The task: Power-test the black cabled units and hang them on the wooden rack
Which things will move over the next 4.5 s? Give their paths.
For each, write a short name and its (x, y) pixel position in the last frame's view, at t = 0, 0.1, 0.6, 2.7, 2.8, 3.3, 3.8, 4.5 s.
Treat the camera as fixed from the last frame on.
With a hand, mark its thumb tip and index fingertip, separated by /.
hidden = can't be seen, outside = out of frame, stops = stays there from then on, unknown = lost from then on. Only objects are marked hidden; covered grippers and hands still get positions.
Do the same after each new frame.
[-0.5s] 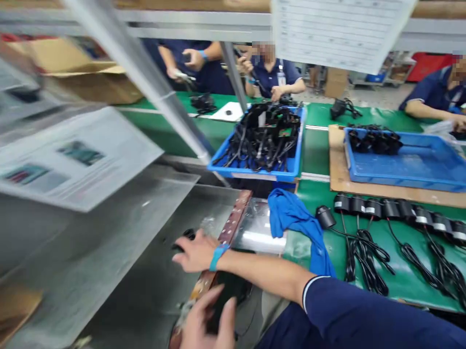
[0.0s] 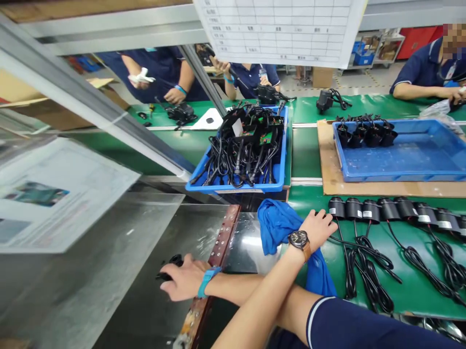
black cylindrical unit with cable: (330, 226) (329, 230) outside (139, 344) (142, 340) (146, 332) (136, 336) (139, 335)
small black pump cap: (172, 265) (170, 266) (150, 298) (160, 307) (162, 307) (163, 302) (154, 305) (157, 305)
left hand: (329, 229)/(332, 229) (327, 234)/(336, 225) outside outside (138, 345)/(148, 343) (143, 344)/(161, 342) (138, 347)/(158, 346) (139, 345)/(156, 346)
right hand: (158, 289)/(161, 270) (159, 288)/(161, 270) (144, 291)/(145, 290) (155, 321)/(160, 308) (156, 318)/(161, 306) (155, 313)/(159, 302) (148, 315)/(153, 305) (147, 314)/(152, 308)

